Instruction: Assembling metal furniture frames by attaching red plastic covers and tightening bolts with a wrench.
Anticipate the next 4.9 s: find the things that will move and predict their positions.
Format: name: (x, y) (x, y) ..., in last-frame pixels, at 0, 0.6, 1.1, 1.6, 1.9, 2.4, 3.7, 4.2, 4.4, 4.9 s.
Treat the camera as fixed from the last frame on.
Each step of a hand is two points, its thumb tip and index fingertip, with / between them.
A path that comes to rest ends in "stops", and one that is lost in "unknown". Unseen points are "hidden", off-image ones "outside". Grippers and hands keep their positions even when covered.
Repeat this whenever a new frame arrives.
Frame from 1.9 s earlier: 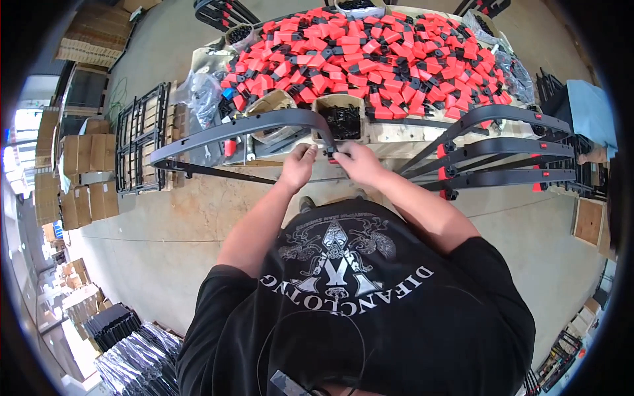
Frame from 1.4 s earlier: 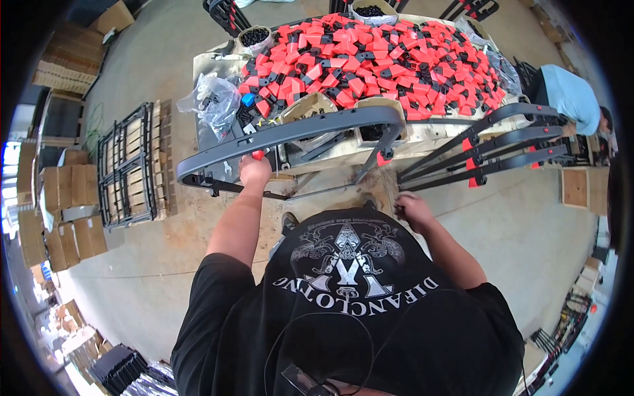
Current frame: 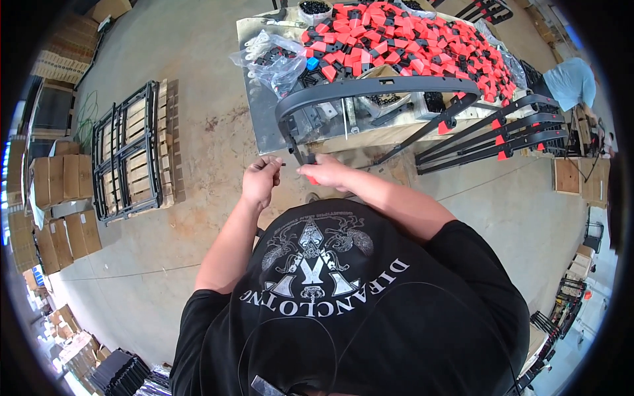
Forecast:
red and black plastic cover: (312, 176) (296, 166) (296, 164) (296, 166) (298, 162) (295, 155) hidden hidden hidden hidden
small black bolt: (282, 164) (280, 153) (282, 151) (284, 152) hidden hidden hidden hidden hidden hidden
left hand: (280, 159)/(279, 164) (272, 154)/(277, 154) (272, 149)/(278, 150) (279, 150)/(283, 155) (280, 148)/(282, 158) (285, 158)/(279, 156) (430, 260)/(430, 258) (430, 294)/(432, 293) (401, 281)/(404, 279) (363, 245)/(366, 237)
right hand: (298, 171)/(308, 173) (293, 180)/(299, 169) (289, 169)/(293, 160) (291, 167)/(293, 166) (293, 167)/(294, 166) (295, 160)/(300, 163) (434, 261)/(428, 266) (430, 293)/(426, 291) (405, 281)/(402, 279) (370, 250)/(366, 251)

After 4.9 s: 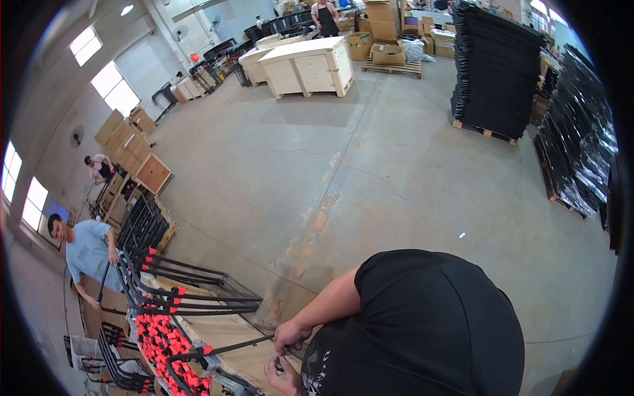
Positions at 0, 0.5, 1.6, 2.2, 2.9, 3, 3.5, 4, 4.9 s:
left hand: (280, 359)/(278, 358) (278, 390)/(282, 392) outside stops
right hand: (279, 353)/(282, 353) (262, 366)/(264, 363) outside outside outside outside outside outside (262, 391)/(257, 388)

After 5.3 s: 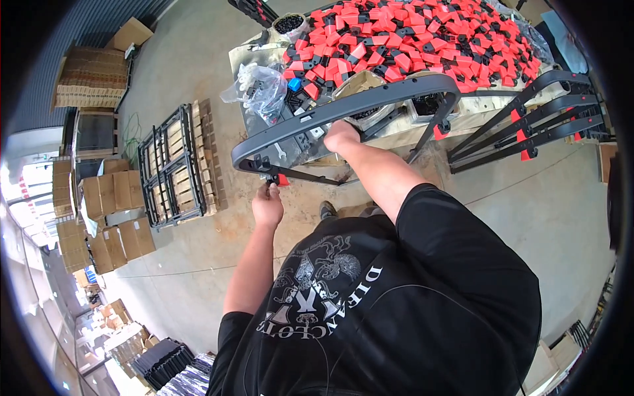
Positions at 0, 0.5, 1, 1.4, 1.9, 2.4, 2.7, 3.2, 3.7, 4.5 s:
yellow and black T-handle hex key: hidden (302, 183) (259, 204) (253, 190) (255, 187) (255, 188) (260, 185) (254, 188) (257, 185) (258, 184)
silver ratchet wrench: hidden (324, 179) (343, 176) (336, 188) (338, 198) (335, 200) (311, 189) (281, 208) (286, 182) (286, 198)
left hand: (272, 188)/(272, 191) (290, 190)/(291, 182) (259, 198)/(258, 197) (255, 180)/(257, 182) (258, 179)/(261, 181) (260, 183)/(262, 177) (263, 175)/(263, 175) stops
right hand: (329, 139)/(332, 139) (331, 191)/(335, 188) (341, 183)/(343, 180) (337, 193)/(346, 196) (340, 202)/(347, 203) (336, 204)/(345, 208) (313, 193)/(323, 189) (282, 195)/(287, 195) (291, 196)/(297, 194) (290, 192)/(295, 189)

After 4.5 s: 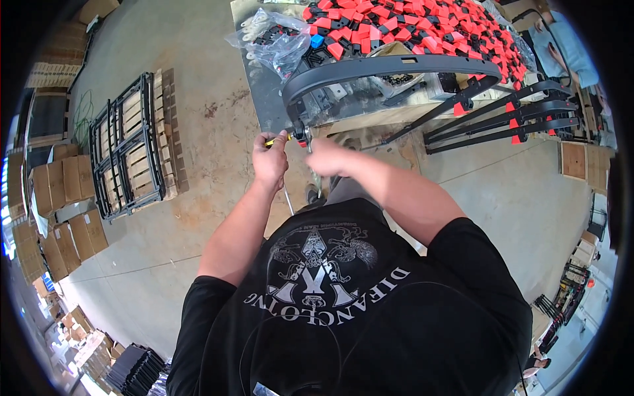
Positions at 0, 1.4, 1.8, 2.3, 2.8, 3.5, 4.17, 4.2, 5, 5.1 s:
yellow and black T-handle hex key: (276, 142) (272, 146) (275, 142) (271, 146) (272, 142) (272, 144) (271, 146) (270, 146) (258, 146) (249, 153)
silver ratchet wrench: (313, 158) (312, 170) (310, 150) (312, 163) (312, 162) (307, 150) (310, 154) (309, 155) (380, 163) (392, 180)
left hand: (283, 133)/(278, 139) (277, 137)/(273, 142) (280, 134)/(273, 139) (279, 136)/(274, 141) (278, 133)/(272, 139) (279, 136)/(273, 140) (293, 159)/(284, 155) (292, 158)/(284, 154) (279, 144)/(271, 149) (266, 151)/(262, 156)
right hand: (309, 154)/(313, 152) (299, 161)/(300, 167) (307, 157)/(310, 161) (305, 164)/(313, 163) (304, 165)/(312, 156) (305, 169)/(312, 155) (303, 180)/(322, 157) (302, 180)/(321, 158) (373, 164)/(371, 164) (388, 178)/(386, 179)

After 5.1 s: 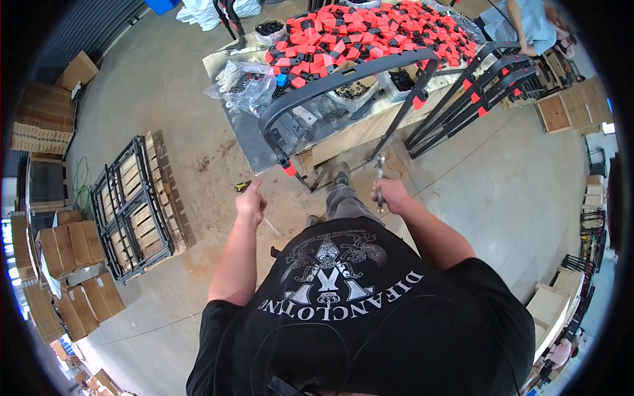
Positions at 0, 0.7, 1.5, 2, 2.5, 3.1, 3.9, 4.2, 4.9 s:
yellow and black T-handle hex key: (247, 187) (376, 132) (397, 103) (387, 108) (393, 173) (382, 165) (382, 165) (382, 165) (384, 180)
silver ratchet wrench: (379, 184) (378, 131) (413, 124) (425, 115) (427, 117) (414, 136) (348, 205) (358, 189) (365, 189)
left hand: (261, 180)/(258, 185) (374, 143)/(365, 137) (419, 108)/(412, 107) (428, 103)/(425, 104) (431, 106)/(427, 103) (415, 133)/(413, 129) (354, 209)/(346, 212) (360, 193)/(354, 191) (371, 195)/(365, 190)
right hand: (374, 183)/(373, 185) (388, 128)/(374, 128) (433, 90)/(428, 93) (427, 90)/(423, 98) (425, 127)/(422, 131) (446, 204)/(446, 207) (417, 216)/(416, 218) (424, 242)/(424, 244) (421, 293)/(419, 297)

